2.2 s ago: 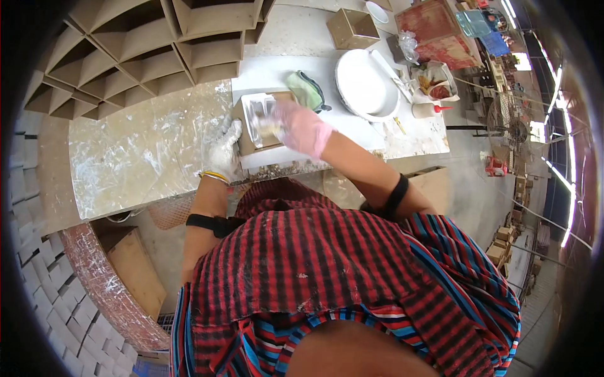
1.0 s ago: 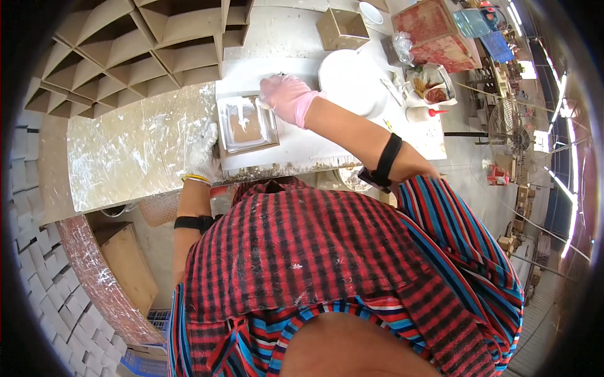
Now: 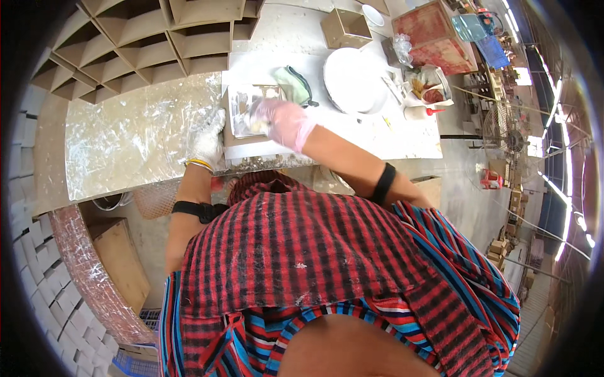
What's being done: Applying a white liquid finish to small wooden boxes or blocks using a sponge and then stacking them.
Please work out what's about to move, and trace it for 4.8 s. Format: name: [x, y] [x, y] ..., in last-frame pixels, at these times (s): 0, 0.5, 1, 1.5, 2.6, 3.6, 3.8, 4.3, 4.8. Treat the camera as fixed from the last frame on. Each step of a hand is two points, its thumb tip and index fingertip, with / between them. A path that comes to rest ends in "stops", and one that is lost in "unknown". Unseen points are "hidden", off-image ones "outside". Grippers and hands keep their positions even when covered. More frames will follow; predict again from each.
small yellowish applicator: [258, 124] [244, 104] [250, 116] [276, 93] [290, 109] [234, 137] [279, 136] [244, 131] [243, 99]
left hand: [220, 113]/[225, 108] [219, 115]/[223, 112] [222, 116]/[222, 111] [223, 114]/[223, 111] [223, 115]/[224, 110] [229, 121]/[225, 109] [223, 113]/[227, 107] [230, 121]/[225, 110] [223, 114]/[226, 109]
right hand: [267, 122]/[257, 115] [243, 108]/[249, 97] [258, 121]/[248, 110] [280, 94]/[286, 90] [296, 112]/[297, 102] [258, 146]/[239, 132] [284, 143]/[274, 133] [257, 138]/[239, 128] [258, 105]/[250, 93]

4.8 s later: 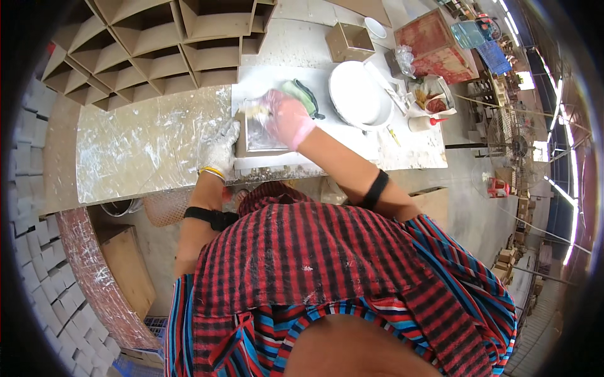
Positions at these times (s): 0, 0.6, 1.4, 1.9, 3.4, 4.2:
small open wooden box: [261, 131] [260, 128] [268, 127] [269, 126] [276, 131] [276, 131]
small yellowish applicator: [253, 111] [255, 103] [286, 106] [291, 107] [296, 97] [296, 97]
right hand: [267, 118]/[259, 105] [258, 115]/[264, 101] [289, 107]/[291, 102] [295, 112]/[296, 106] [373, 247]/[366, 235] [364, 277]/[364, 254]

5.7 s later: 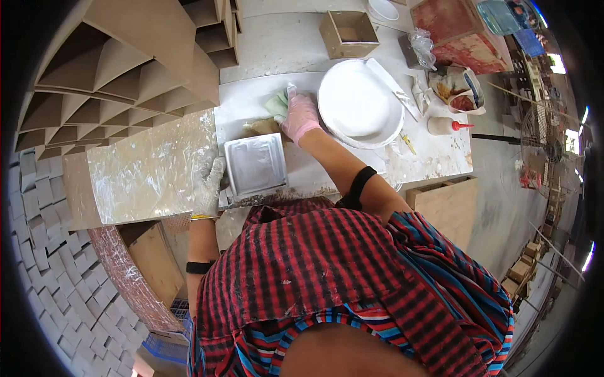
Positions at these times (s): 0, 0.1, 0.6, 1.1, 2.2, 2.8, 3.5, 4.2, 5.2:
small open wooden box: [256, 165] [258, 165] [220, 199] [242, 163] [244, 182] [243, 170] [246, 171] [240, 167] [254, 163]
green sponge pad: [278, 105] [277, 105] [257, 119] [285, 98] [289, 160] [242, 183] [230, 176] [205, 139] [275, 103]
left hand: [220, 160]/[216, 154] [225, 158]/[222, 154] [189, 192]/[190, 183] [264, 169]/[261, 154] [259, 175]/[232, 147] [254, 181]/[228, 151] [288, 178]/[280, 154] [288, 177]/[276, 147] [274, 167]/[267, 152]
right hand: [280, 118]/[291, 91] [279, 116]/[290, 92] [265, 124]/[257, 105] [280, 97]/[281, 72] [291, 170]/[268, 154] [267, 172]/[242, 172] [241, 160]/[224, 172] [213, 137]/[196, 140] [289, 105]/[267, 87]

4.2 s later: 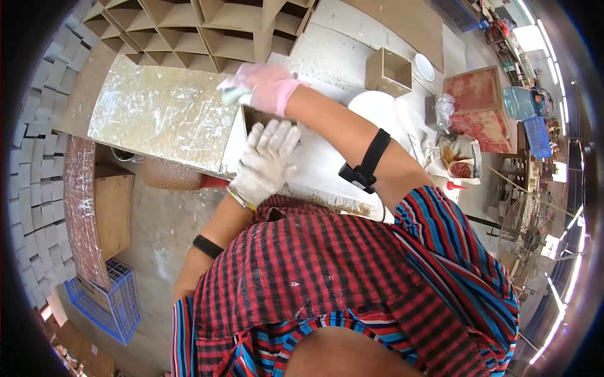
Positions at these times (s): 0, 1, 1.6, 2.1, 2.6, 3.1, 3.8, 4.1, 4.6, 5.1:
small open wooden box: [267, 121] [269, 122] [271, 123] [263, 123] [264, 128] [257, 89] [248, 73] [247, 72] [276, 87] [277, 98]
green sponge pad: [236, 94] [310, 95] [366, 128] [394, 142] [377, 145] [321, 88] [265, 103] [316, 88] [315, 143] [295, 151]
left hand: [291, 168]/[293, 133] [281, 153]/[281, 137] [281, 150]/[282, 132] [276, 123]/[274, 120] [256, 97]/[269, 105] [276, 88]/[277, 74] [237, 69]/[258, 66] [234, 51]/[252, 50] [272, 68]/[300, 66] [268, 81]/[295, 77]
right hand: [243, 98]/[226, 92] [321, 104]/[309, 81] [376, 140]/[373, 126] [396, 134]/[395, 124] [384, 135]/[379, 124] [292, 111]/[309, 66] [257, 120]/[255, 62] [291, 106]/[294, 66] [318, 139]/[316, 87] [302, 145]/[286, 96]

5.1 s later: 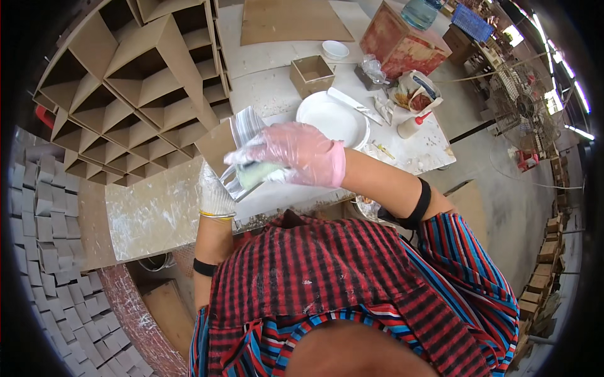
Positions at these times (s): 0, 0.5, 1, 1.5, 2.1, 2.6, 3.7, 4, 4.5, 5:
small open wooden box: [236, 151] [243, 160] [250, 165] [258, 163] [255, 164] [255, 167] [223, 136] [221, 132] [228, 142] [235, 152]
green sponge pad: [259, 173] [251, 160] [247, 119] [231, 120] [224, 114] [238, 82] [247, 129] [238, 157] [270, 109] [241, 135]
left hand: [223, 144]/[238, 130] [222, 152]/[238, 140] [224, 151]/[241, 140] [229, 144]/[242, 140] [226, 148]/[240, 145] [221, 154]/[235, 149] [204, 127]/[221, 114] [203, 131]/[219, 116] [197, 136]/[216, 121] [212, 144]/[229, 132]
right hand: [263, 167]/[230, 146] [259, 160]/[229, 142] [255, 136]/[233, 113] [235, 137]/[210, 117] [226, 127]/[203, 98] [232, 92]/[224, 61] [246, 142]/[233, 115] [239, 158]/[224, 135] [271, 127]/[256, 99] [248, 137]/[218, 116]

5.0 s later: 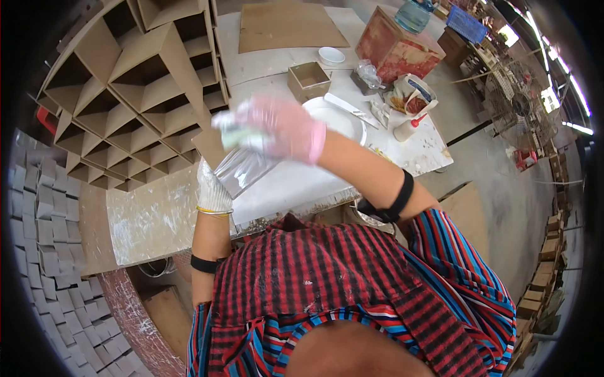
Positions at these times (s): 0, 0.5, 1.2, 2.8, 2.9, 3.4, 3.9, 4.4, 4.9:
small open wooden box: [236, 156] [238, 153] [250, 166] [239, 155] [231, 158] [228, 151] [242, 148] [252, 158] [221, 139]
green sponge pad: [243, 138] [232, 185] [220, 115] [242, 215] [228, 171] [264, 184] [277, 120] [238, 125] [255, 154]
left hand: [214, 148]/[230, 136] [216, 148]/[233, 141] [221, 150]/[236, 145] [230, 155]/[240, 142] [207, 147]/[224, 137] [210, 140]/[227, 126] [209, 144]/[225, 132] [218, 142]/[235, 137] [195, 135]/[210, 126]
right hand: [249, 140]/[221, 119] [236, 177]/[207, 168] [221, 128]/[197, 109] [243, 196]/[215, 194] [236, 170]/[209, 161] [268, 186]/[243, 167] [277, 115]/[268, 88] [247, 135]/[228, 109] [261, 168]/[241, 138]

